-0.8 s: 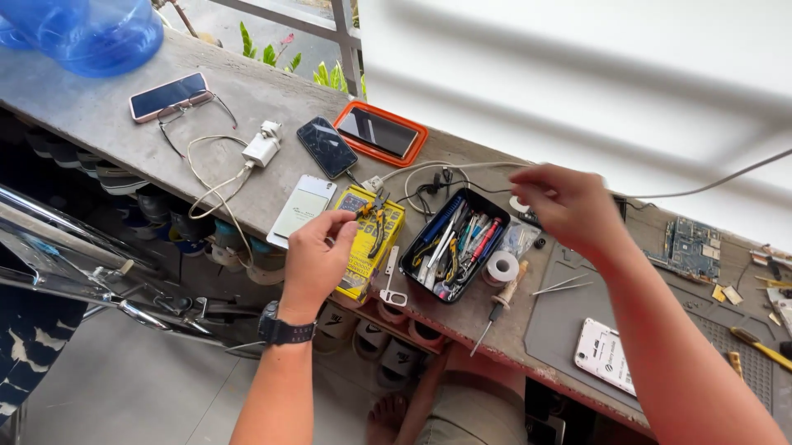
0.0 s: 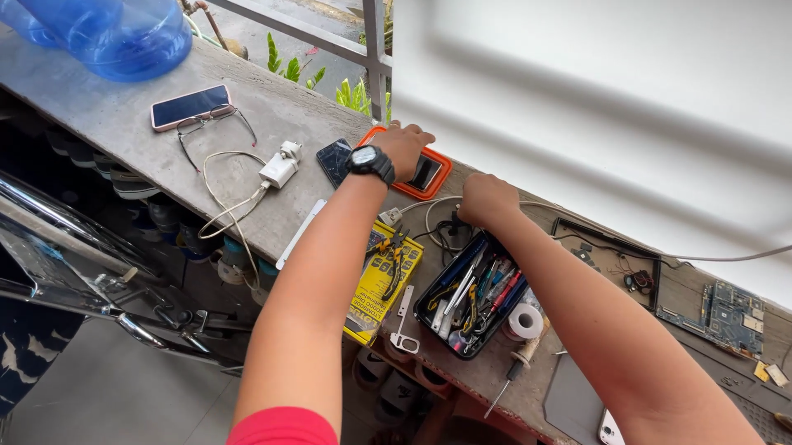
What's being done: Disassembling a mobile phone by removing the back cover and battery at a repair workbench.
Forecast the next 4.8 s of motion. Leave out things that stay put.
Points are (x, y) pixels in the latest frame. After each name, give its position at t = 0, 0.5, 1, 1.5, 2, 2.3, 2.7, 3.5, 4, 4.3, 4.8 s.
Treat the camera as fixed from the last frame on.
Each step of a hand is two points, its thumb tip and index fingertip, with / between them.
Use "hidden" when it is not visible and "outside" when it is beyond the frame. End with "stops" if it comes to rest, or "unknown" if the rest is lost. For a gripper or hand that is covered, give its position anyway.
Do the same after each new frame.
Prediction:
black-screen smartphone with light metallic edge: (416, 168) (418, 167) (409, 165) (423, 171) (426, 171) (427, 170) (425, 169) (428, 172) stops
left hand: (405, 166)/(427, 145) (400, 174)/(420, 153) (409, 156)/(424, 151) (423, 156)/(437, 156) (431, 156)/(443, 156) (433, 155)/(443, 154) (431, 153)/(443, 153) (436, 156)/(447, 155) (435, 155)/(446, 154) (433, 157)/(444, 155) (432, 164)/(443, 156)
right hand: (465, 211)/(471, 213) (462, 185)/(451, 176) (456, 182)/(451, 176) (461, 179)/(454, 175) (465, 180)/(458, 176) (464, 179)/(458, 175) (462, 180)/(456, 174) (462, 179)/(463, 174) (471, 183)/(470, 180) (474, 191)/(475, 183) (459, 166)/(453, 163)

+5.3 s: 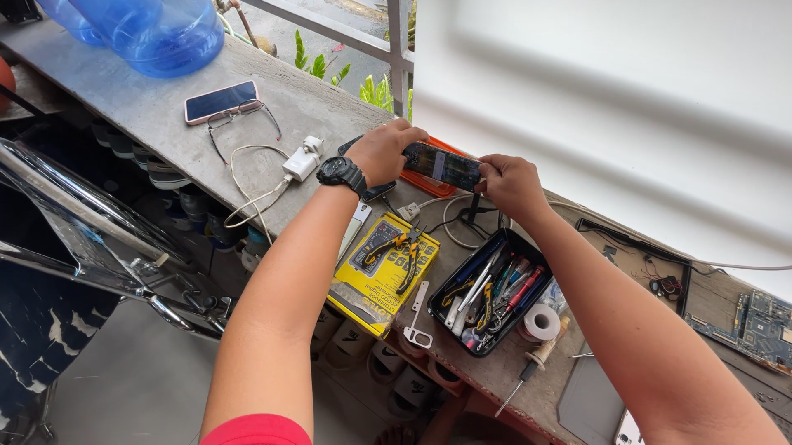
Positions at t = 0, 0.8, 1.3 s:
left hand: (403, 158)/(424, 137) (415, 168)/(435, 138) (426, 226)/(431, 194)

